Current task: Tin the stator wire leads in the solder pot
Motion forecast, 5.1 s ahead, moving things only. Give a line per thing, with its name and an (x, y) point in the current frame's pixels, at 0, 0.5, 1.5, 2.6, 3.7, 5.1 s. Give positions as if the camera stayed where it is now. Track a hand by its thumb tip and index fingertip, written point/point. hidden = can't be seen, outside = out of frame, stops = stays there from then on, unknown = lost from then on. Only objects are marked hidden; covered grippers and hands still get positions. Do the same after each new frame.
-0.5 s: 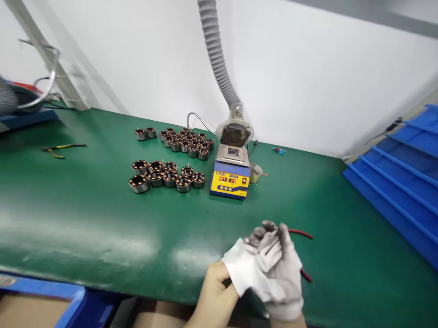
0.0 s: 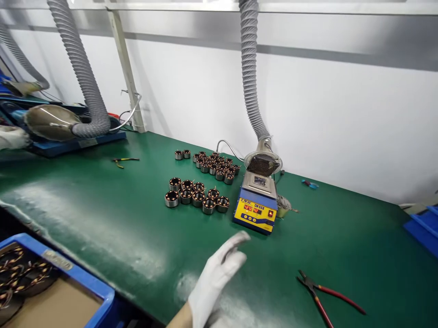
copper-wound stator: hidden (236, 293) outside (256, 322) (249, 324) hidden
copper-wound stator: (209, 206) (211, 209) (253, 304) (252, 293) (247, 298) (242, 300)
left hand: (243, 250)/(248, 237) (212, 219)/(214, 216) outside (263, 311)/(267, 295) (248, 275)/(248, 273) (244, 272)/(242, 269)

